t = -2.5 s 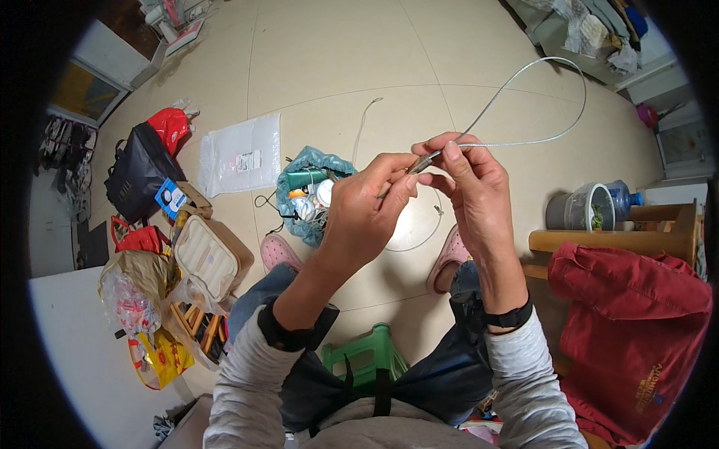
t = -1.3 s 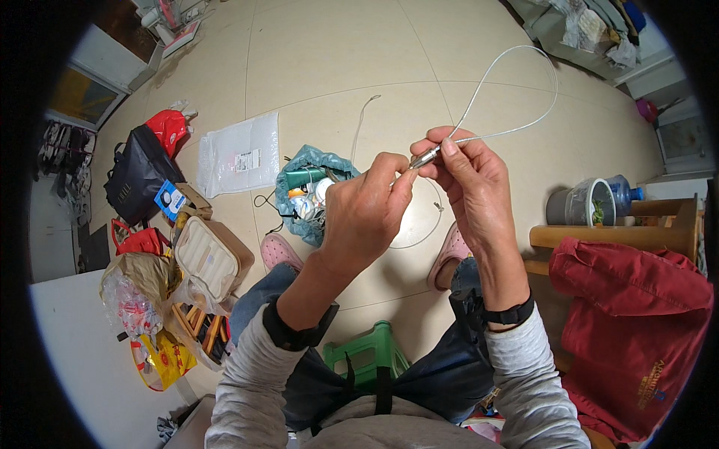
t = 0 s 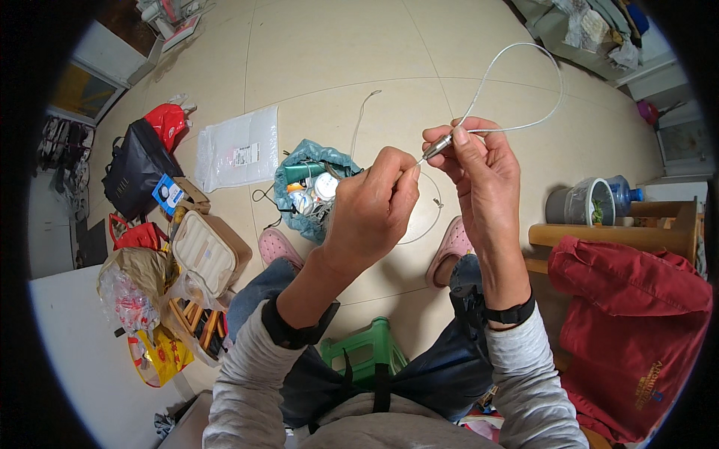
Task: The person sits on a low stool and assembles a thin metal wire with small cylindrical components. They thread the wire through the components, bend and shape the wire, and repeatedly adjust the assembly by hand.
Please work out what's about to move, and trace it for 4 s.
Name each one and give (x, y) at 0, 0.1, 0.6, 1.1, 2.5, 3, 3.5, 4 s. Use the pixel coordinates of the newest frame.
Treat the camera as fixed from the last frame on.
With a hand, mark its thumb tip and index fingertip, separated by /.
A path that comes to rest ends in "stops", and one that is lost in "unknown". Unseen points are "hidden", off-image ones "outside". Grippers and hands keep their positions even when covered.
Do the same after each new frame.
thin steel wire: (545, 51) (540, 51) (521, 49) (523, 45) (544, 69) (545, 73) (524, 63) (530, 63)
small metal cylinder fitting: (438, 146) (438, 146) (433, 145) (436, 148) (425, 142) (428, 139) (424, 140) (423, 141)
left hand: (412, 173)/(409, 173) (414, 172)/(410, 173) (414, 170)/(409, 170) (412, 171)/(406, 171) (410, 159)/(407, 158) stops
right hand: (461, 127)/(457, 121) (462, 127)/(457, 122) (454, 129)/(455, 127) (458, 133)/(457, 131) (447, 130)/(451, 128) (448, 129)/(452, 124) (434, 135)/(448, 120) (436, 136)/(446, 122)

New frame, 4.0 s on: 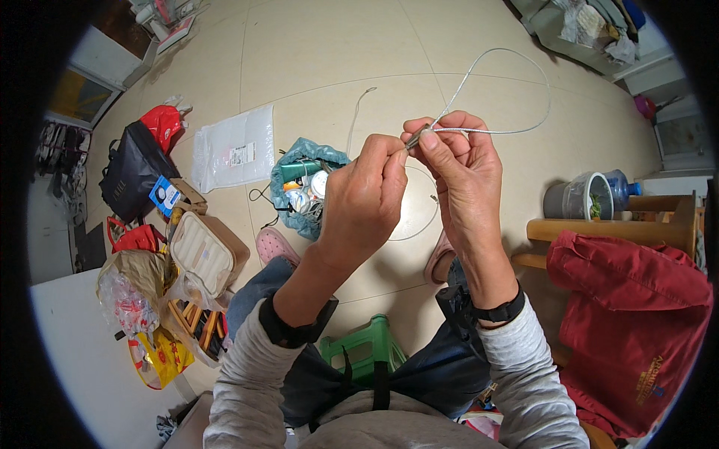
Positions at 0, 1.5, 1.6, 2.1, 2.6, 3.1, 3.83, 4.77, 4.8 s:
thin steel wire: (525, 56) (601, 13) (588, 11) (531, 30) (517, 15) (488, 33) (554, 23) (492, 100) (485, 100)
small metal cylinder fitting: (417, 137) (408, 146) (408, 148) (412, 155) (411, 156) (413, 151) (401, 146) (421, 135) (421, 138)
left hand: (401, 154)/(399, 150) (392, 163)/(388, 156) (393, 164)/(388, 158) (400, 172)/(395, 162) (401, 172)/(397, 159) (411, 169)/(400, 157) (386, 162)/(386, 148) (387, 167)/(397, 168) (388, 167)/(397, 170)
right hand: (430, 131)/(441, 117) (453, 134)/(452, 132) (453, 133)/(450, 132) (449, 130)/(444, 132) (441, 133)/(438, 133) (447, 127)/(437, 124) (464, 125)/(447, 125) (429, 135)/(416, 128) (431, 134)/(416, 129)

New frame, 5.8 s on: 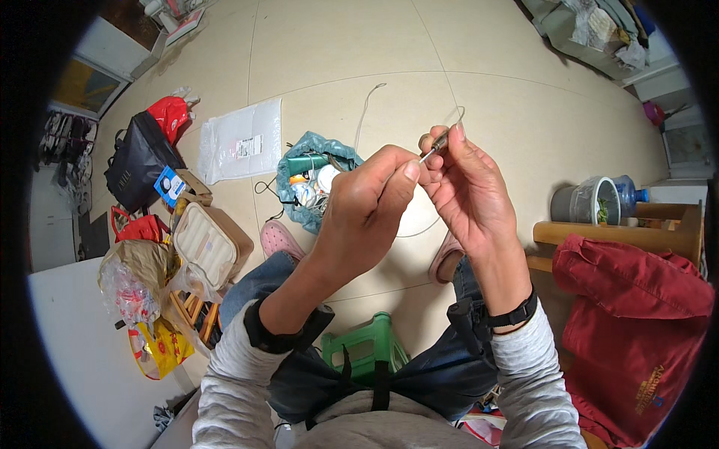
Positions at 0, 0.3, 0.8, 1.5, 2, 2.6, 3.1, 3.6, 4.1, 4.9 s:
thin steel wire: (462, 108) (458, 107) (495, 117) (530, 123) (512, 118) (518, 134) (525, 128) (509, 136) (541, 166) (544, 143)
small metal cylinder fitting: (440, 141) (436, 144) (422, 145) (419, 150) (417, 157) (408, 163) (404, 165) (406, 162) (400, 177) (426, 162)
left hand: (414, 167)/(421, 180) (417, 171)/(415, 171) (402, 165)/(395, 164) (401, 167)/(398, 154) (410, 172)/(404, 154) (408, 175)/(405, 160) (409, 175)/(403, 161) (414, 176)/(406, 157) (409, 188)/(402, 166) (405, 182)/(404, 165)
right hand: (463, 124)/(438, 137) (457, 129)/(431, 130) (439, 138)/(419, 128) (436, 149)/(427, 131) (461, 133)/(450, 132) (451, 140)/(443, 143) (444, 143)/(438, 146) (448, 147)/(439, 142) (447, 166)/(444, 158) (475, 141)/(465, 140)

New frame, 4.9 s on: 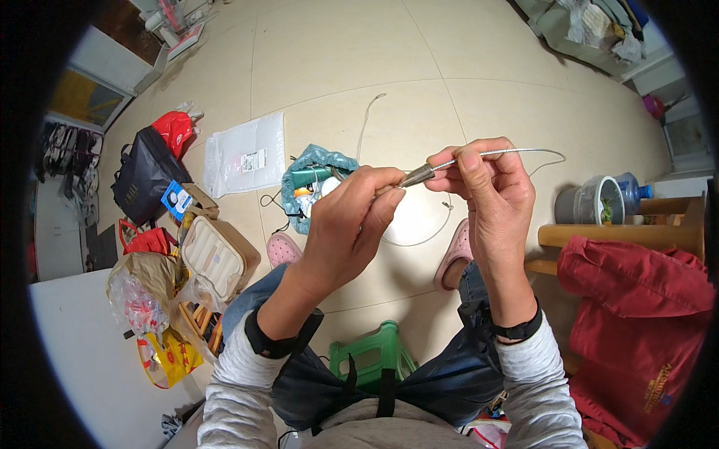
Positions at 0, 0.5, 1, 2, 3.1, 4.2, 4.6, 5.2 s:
thin steel wire: (534, 149) (507, 152) (510, 171) (492, 151) (429, 140) (398, 109) (396, 100) (169, 132)
small metal cylinder fitting: (418, 175) (416, 173) (418, 170) (411, 165) (459, 133) (514, 130) (515, 131) hidden
left hand: (399, 195)/(397, 179) (397, 189)/(395, 181) (401, 189)/(394, 186) (394, 184)/(391, 176) (376, 172)/(380, 175) (280, 139)/(297, 139) (265, 136)/(284, 135) (197, 141)/(207, 133)
right hand: (464, 152)/(455, 151) (437, 164)/(440, 154) (438, 163)/(447, 156) (441, 151)/(435, 146) (476, 130)/(457, 125) (528, 132)/(513, 124) (531, 134)/(514, 124) (376, 220)/(382, 210)

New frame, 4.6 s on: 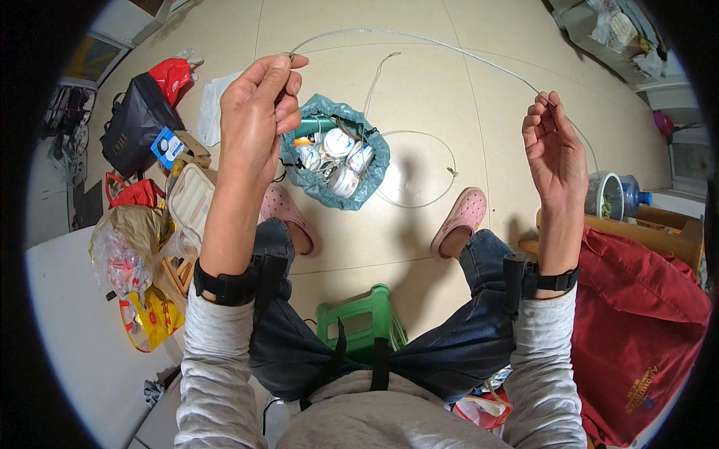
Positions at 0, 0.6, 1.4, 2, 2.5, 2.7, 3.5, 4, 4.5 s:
thin steel wire: (438, 43) (171, 54) outside outside (361, 242) (436, 85) (286, 36) (324, 45) outside
thin steel wire with end fitting: (424, 205) (424, 205) (465, 221) (404, 168) (454, 168) (438, 182) (442, 288) (399, 232) (444, 196)
left hand: (285, 58)/(305, 62) (201, 64)/(214, 57) (336, 66)/(351, 66) (301, 57)/(314, 59) (403, 138)/(412, 150) (358, 112)/(366, 120) (293, 96)/(298, 98) (287, 104)/(291, 91) (306, 71)/(313, 57)
right hand: (563, 108)/(547, 96) (378, 177)/(384, 168) (487, 152)/(465, 180) (431, 216)/(420, 197) (494, 87)/(475, 82) (543, 92)/(520, 95) (423, 160)/(425, 157) (427, 156)/(427, 156) (487, 108)/(482, 109)

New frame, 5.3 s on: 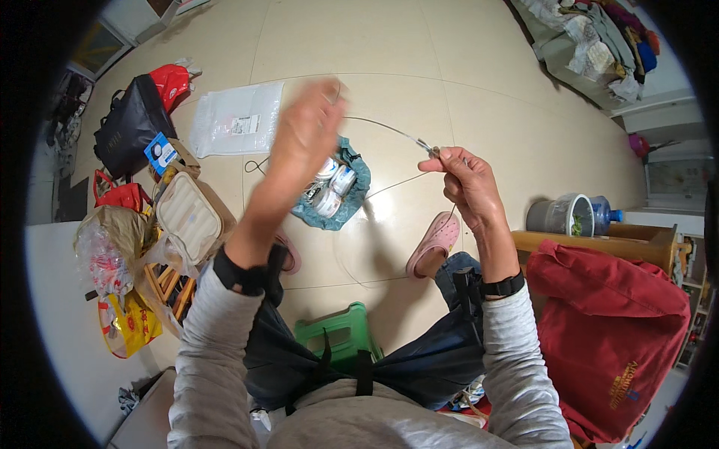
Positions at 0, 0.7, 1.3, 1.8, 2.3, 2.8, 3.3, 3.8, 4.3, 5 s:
thin steel wire: (338, 90) (227, 96) (308, 59) (262, 78) (265, 41) (275, 41) (297, 39) (370, 5) (285, 53) (295, 29)
small metal cylinder fitting: hidden hidden (298, 46) (302, 76) (311, 77) (320, 79) (315, 75) (333, 97) (317, 90) (327, 81)
thin steel wire with end fitting: (393, 186) (369, 134) (389, 163) (368, 153) (367, 157) (356, 170) (349, 174) (354, 184) (359, 179) (362, 177)
left hand: (365, 135)/(365, 123) (259, 77)/(269, 76) (343, 96)/(356, 98) (306, 82)/(317, 75) (322, 89)/(320, 67) (331, 90)/(331, 67) (317, 83)/(327, 61) (336, 112)/(362, 76) (328, 124)/(330, 62) (326, 95)/(333, 62)
right hand: (441, 153)/(437, 158) (464, 185)/(465, 186) (402, 133)/(390, 131) (386, 180)/(375, 193) (386, 189)/(376, 204) (369, 205)/(359, 220) (365, 213)/(358, 227) (367, 217)/(362, 226) (378, 221)/(369, 235) (376, 221)/(367, 236)

